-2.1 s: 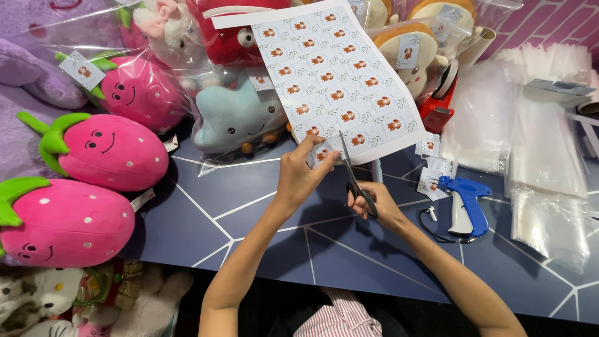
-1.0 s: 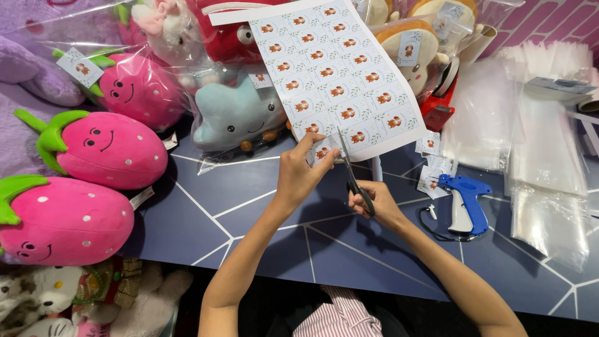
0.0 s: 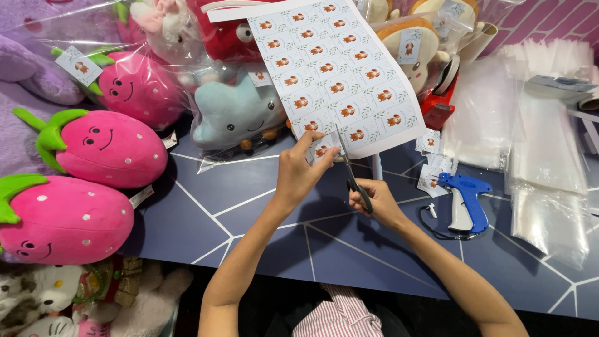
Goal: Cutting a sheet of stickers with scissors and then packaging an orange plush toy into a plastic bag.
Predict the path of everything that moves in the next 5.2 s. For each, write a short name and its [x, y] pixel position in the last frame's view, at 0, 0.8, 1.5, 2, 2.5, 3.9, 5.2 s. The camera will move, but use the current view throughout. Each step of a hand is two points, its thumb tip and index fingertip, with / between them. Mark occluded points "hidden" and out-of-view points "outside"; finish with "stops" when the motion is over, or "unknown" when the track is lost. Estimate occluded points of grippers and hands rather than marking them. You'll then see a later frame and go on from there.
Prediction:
black-handled scissors: [351, 173] [353, 173] [352, 173] [352, 172] [352, 171] [426, 188] [409, 187]
small cut-out bear tag: [324, 149] [326, 152] [326, 152] [326, 151] [326, 151] [330, 138] [372, 175]
left hand: [338, 152]/[327, 143] [340, 155]/[328, 145] [340, 154]/[329, 145] [340, 153]/[328, 144] [340, 155]/[329, 144] [329, 142]/[331, 132] [311, 137]/[321, 125]
right hand: [346, 193]/[350, 203] [349, 193]/[352, 203] [348, 193]/[352, 204] [347, 192]/[351, 203] [347, 191]/[351, 201] [428, 200]/[441, 186] [385, 166]/[383, 159]

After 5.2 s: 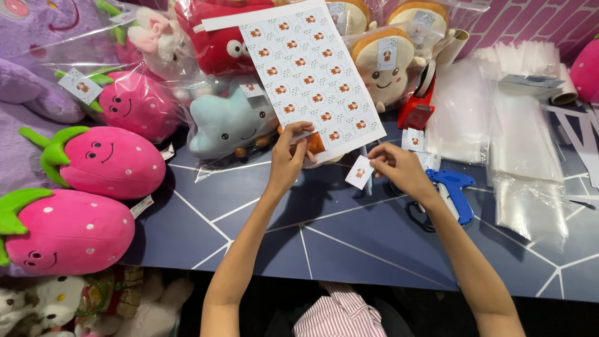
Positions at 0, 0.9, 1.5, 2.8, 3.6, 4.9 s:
printed sticker sheet: [311, 81] [312, 82] [321, 110] [226, 129] [226, 217] [230, 197]
small cut-out bear tag: [359, 172] [339, 177] stops
left hand: [301, 140]/[309, 128] [305, 138]/[308, 119] [230, 113]/[209, 88] [156, 163]/[121, 148] [178, 237]/[160, 223] [189, 212]/[173, 205]
right hand: [372, 163]/[369, 157] [383, 123]/[380, 115] [411, 112]/[407, 112] [331, 153]/[325, 124] [298, 211]/[308, 203] [280, 203]/[284, 179]

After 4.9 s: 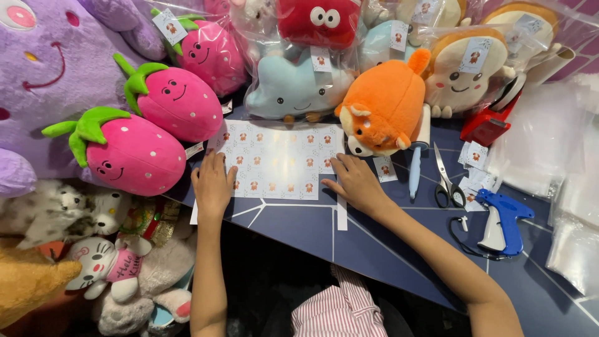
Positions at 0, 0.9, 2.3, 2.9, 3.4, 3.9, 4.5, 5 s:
printed sticker sheet: [276, 162] [272, 152] [261, 156] stops
small cut-out bear tag: [385, 168] [385, 168] [388, 169] [389, 167] [409, 164] [407, 163] [397, 158] [396, 158]
blue tagging gun: [504, 216] [504, 216] [504, 216] [504, 216] [504, 216] [504, 216] [505, 213] [535, 208]
left hand: [236, 166]/[222, 156] [227, 155]/[218, 146] [366, 138]/[377, 121] [365, 137]/[376, 123] [384, 152]/[392, 136] [407, 158]/[409, 152] [395, 156]/[406, 149] [395, 151]/[394, 148]
right hand: [322, 180]/[331, 159] [323, 182]/[326, 156] [384, 179]/[403, 171] [388, 179]/[407, 173] [408, 173]/[415, 174] [440, 168]/[438, 164] [491, 214]/[515, 223] [548, 202]/[542, 207]

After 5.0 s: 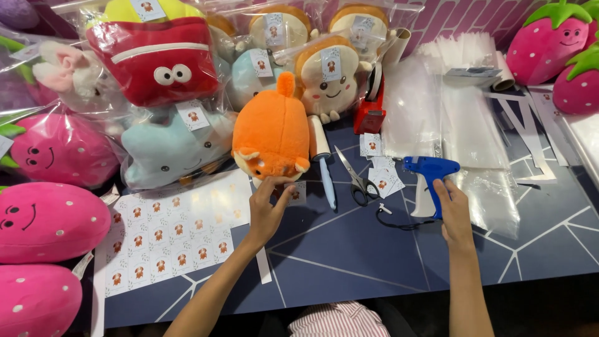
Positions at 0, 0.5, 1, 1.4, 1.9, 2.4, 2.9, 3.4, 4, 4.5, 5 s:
small cut-out bear tag: [296, 194] [299, 186] [327, 159] [331, 170] [333, 172] [333, 173] [333, 172] stops
blue tagging gun: [430, 181] [383, 172] [364, 190] [358, 203] stops
left hand: [294, 185]/[292, 182] [300, 175]/[295, 171] [323, 151]/[319, 145] [334, 166]/[330, 159] [335, 172]/[332, 167] [333, 173]/[333, 169] [329, 171]/[332, 175] [332, 174]/[333, 178] [332, 172]/[335, 176] [329, 173]/[330, 177] [326, 169]/[332, 174]
right hand: [435, 176]/[435, 177] [381, 175]/[362, 160] [353, 191]/[356, 178] [345, 190]/[349, 186] [342, 193]/[348, 190] [344, 193]/[348, 193] [343, 192]/[347, 189] [344, 194]/[348, 190] [342, 191]/[346, 190] stops

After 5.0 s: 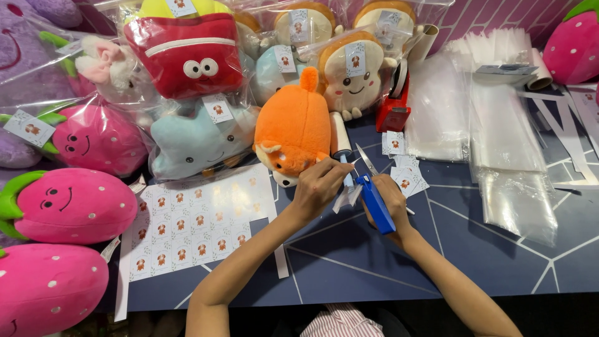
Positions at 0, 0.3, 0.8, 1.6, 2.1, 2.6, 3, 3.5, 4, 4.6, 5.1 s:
small cut-out bear tag: [353, 163] [353, 164] [353, 165] [359, 167] [355, 166] [373, 154] [373, 157] [348, 163] [327, 148] [324, 146] [322, 143]
blue tagging gun: [375, 202] [375, 203] [373, 203] [374, 196] [376, 193] [396, 182] [392, 188] [369, 191] [348, 173] [345, 171] [341, 169]
left hand: [347, 164]/[352, 168] [347, 165]/[354, 169] [349, 166]/[355, 169] [357, 169]/[360, 165] [351, 164]/[349, 157] [318, 161]/[323, 152] [317, 139]/[311, 135] [317, 144]/[314, 142] [317, 138]/[315, 131] stops
right hand: [359, 187]/[363, 184] [359, 188]/[363, 185] [358, 192]/[362, 185] [361, 186]/[367, 180] [359, 184]/[370, 182] [374, 174]/[373, 178] [372, 176]/[375, 178] [350, 186]/[360, 178] [337, 167]/[345, 163] [340, 165]/[344, 161] [341, 163]/[342, 157]

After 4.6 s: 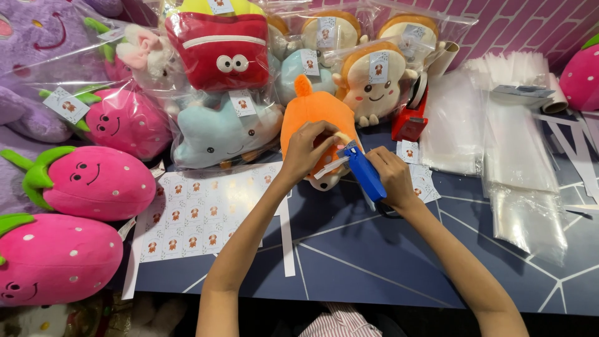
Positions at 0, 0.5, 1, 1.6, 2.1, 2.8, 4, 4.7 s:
small cut-out bear tag: [346, 146] [344, 143] [345, 145] [345, 147] [348, 145] [346, 145] [344, 152] [343, 158]
blue tagging gun: [364, 171] [361, 169] [361, 171] [362, 171] [361, 171] [361, 171] [372, 175] [399, 190]
left hand: [339, 136]/[338, 131] [337, 138]/[337, 133] [338, 146]/[342, 143] [330, 152]/[342, 148] [335, 150]/[346, 145] [340, 147]/[344, 141] [331, 143]/[335, 139] [332, 142]/[336, 136]
right hand: [360, 165]/[364, 163] [362, 164]/[363, 158] [359, 160]/[361, 157] [358, 159]/[364, 160] [360, 157]/[367, 165] [360, 158]/[365, 165] [357, 173]/[367, 169] [383, 186]/[391, 185]

